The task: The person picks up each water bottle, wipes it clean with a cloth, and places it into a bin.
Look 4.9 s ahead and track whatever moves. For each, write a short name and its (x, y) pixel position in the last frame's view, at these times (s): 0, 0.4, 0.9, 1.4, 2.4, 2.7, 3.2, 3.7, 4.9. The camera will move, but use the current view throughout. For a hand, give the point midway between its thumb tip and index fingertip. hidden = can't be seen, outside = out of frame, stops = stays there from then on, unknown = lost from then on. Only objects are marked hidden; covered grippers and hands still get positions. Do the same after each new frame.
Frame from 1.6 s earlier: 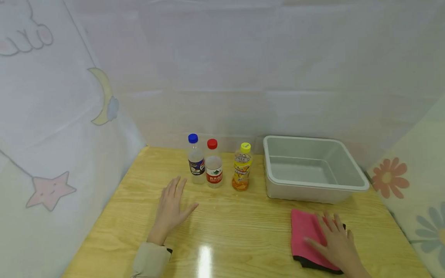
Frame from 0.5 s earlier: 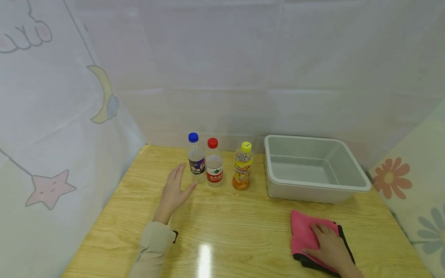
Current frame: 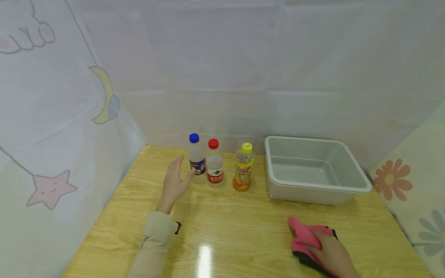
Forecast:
clear bottle with blue cap: (197, 160) (197, 160) (196, 160) (195, 160) (197, 178) (203, 186) (217, 195) (231, 201) (241, 209)
pink cloth with black trim: (313, 242) (311, 240) (309, 235) (308, 235) (305, 231) (303, 230) (299, 225) (294, 220) (266, 211)
left hand: (193, 163) (193, 153) (197, 149) (196, 149) (198, 168) (203, 176) (218, 186) (233, 192) (245, 199)
right hand: (312, 243) (315, 232) (318, 221) (316, 221) (315, 218) (313, 217) (309, 214) (304, 210) (271, 202)

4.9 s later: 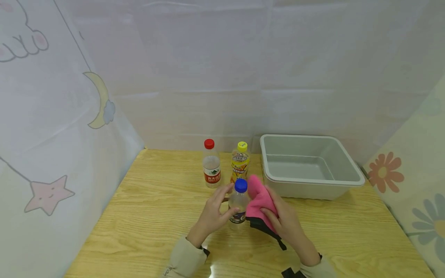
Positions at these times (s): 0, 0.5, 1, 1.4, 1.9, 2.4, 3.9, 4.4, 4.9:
pink cloth with black trim: (262, 207) (257, 210) (255, 219) (255, 222) (256, 229) (255, 229) (262, 206) (261, 208) (262, 214)
right hand: (268, 198) (261, 201) (258, 207) (257, 209) (255, 214) (255, 215) (265, 194) (261, 196) (261, 199)

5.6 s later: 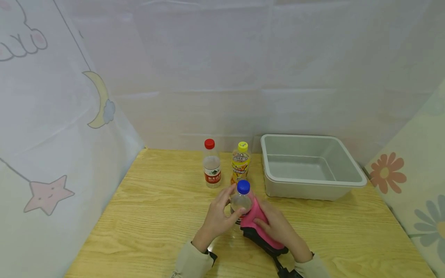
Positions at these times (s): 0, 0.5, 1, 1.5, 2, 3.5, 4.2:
pink cloth with black trim: (259, 225) (259, 233) (260, 232) (266, 229) (269, 222) (262, 213) (261, 218)
right hand: (258, 209) (257, 215) (257, 215) (265, 213) (270, 209) (261, 199) (261, 203)

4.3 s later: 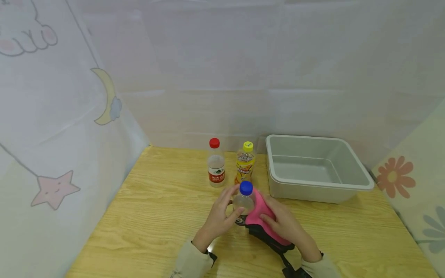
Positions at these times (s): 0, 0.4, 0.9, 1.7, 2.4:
pink cloth with black trim: (265, 221) (263, 226) (262, 231) (266, 229) (272, 214)
right hand: (264, 205) (261, 208) (259, 215) (264, 214) (274, 201)

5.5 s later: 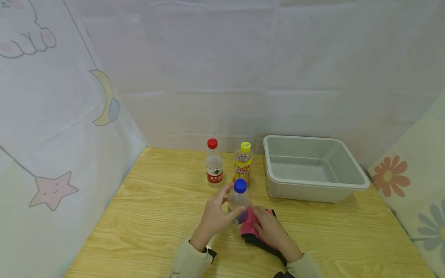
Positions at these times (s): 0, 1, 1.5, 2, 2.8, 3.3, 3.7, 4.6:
pink cloth with black trim: (258, 229) (268, 215) (265, 206) (260, 208) (257, 224) (263, 228) (283, 228) (307, 245)
right hand: (255, 215) (271, 203) (268, 196) (263, 197) (259, 208) (263, 213) (284, 216) (302, 231)

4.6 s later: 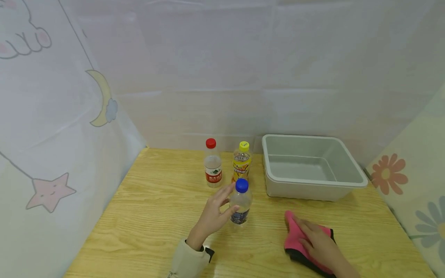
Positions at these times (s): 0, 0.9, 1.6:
right hand: (301, 230) (304, 227) (354, 203)

